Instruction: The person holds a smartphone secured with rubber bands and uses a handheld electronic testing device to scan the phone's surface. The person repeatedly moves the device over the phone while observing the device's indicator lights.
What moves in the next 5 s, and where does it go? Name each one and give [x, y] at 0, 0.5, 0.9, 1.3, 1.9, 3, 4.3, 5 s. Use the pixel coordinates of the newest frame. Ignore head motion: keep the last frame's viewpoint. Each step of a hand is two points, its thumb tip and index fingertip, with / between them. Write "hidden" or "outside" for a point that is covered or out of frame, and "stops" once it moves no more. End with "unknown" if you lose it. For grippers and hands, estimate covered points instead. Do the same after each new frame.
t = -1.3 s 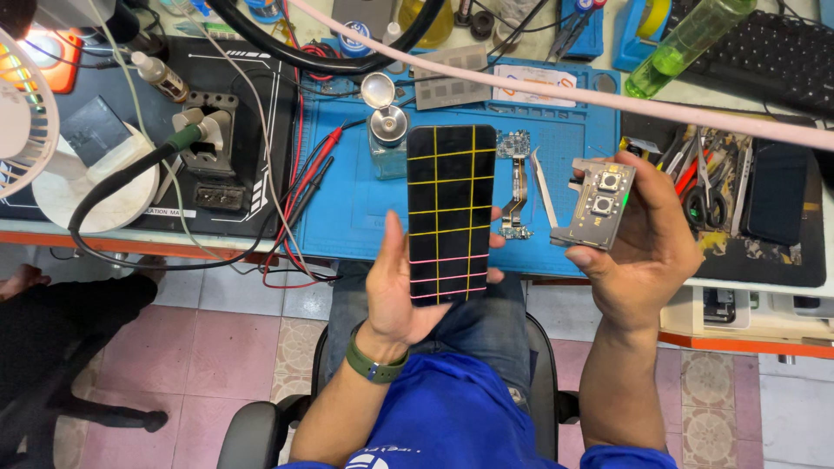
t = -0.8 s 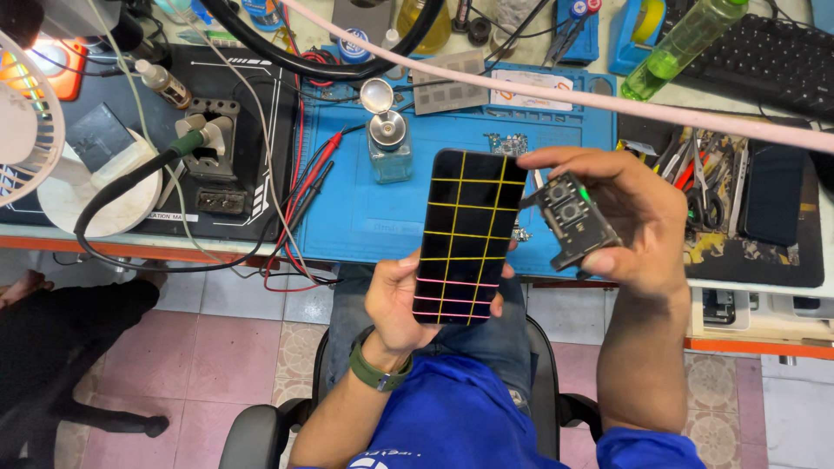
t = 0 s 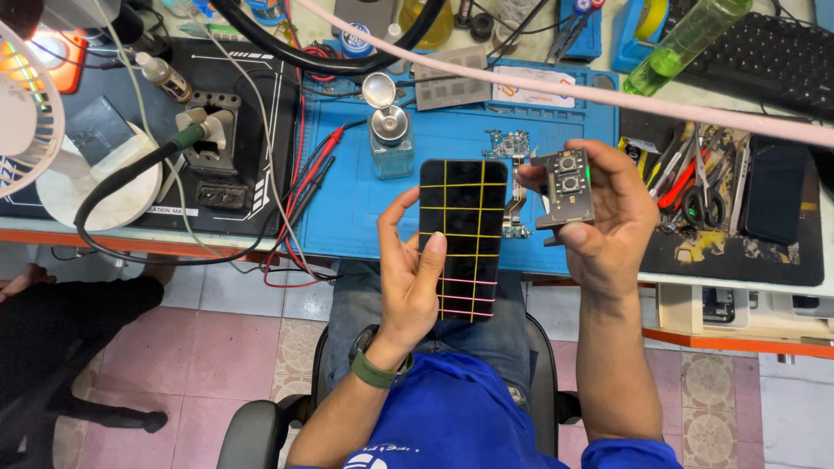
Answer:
black smartphone wrapped in rubber bands: [463, 240] [480, 261] [482, 259] [478, 264] [475, 268] [470, 256] [441, 221] [484, 149]
small tester with green indicator light: [567, 189] [561, 217] [568, 216] [560, 228] [574, 225] [557, 263] [551, 251] [612, 218]
left hand: [438, 236]/[417, 190] [458, 257]/[438, 191] [460, 258]/[432, 195] [458, 266]/[447, 202] [456, 263]/[445, 198] [449, 255]/[431, 223] [390, 216]/[472, 217] [446, 142]/[523, 146]
right hand: [570, 233]/[574, 149] [551, 262]/[574, 174] [563, 264]/[581, 175] [553, 274]/[571, 183] [563, 270]/[588, 180] [551, 302]/[568, 222] [538, 285]/[569, 219] [591, 255]/[638, 190]

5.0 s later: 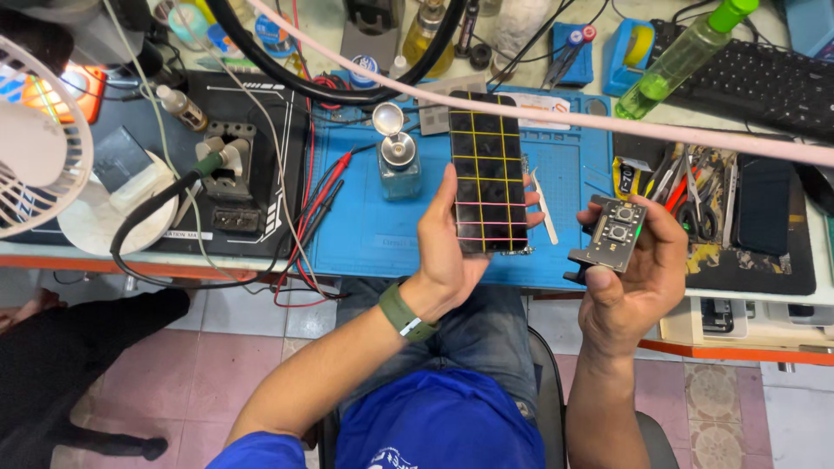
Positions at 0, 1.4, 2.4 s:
black smartphone wrapped in rubber bands: [489, 172] [503, 152] [473, 164]
small tester with green indicator light: [614, 236] [595, 227] [606, 264]
left hand: [453, 166]/[526, 168] [453, 159]/[520, 134] [423, 172]/[497, 150]
right hand: [596, 272]/[637, 209] [590, 252]/[613, 204] [598, 288]/[626, 242]

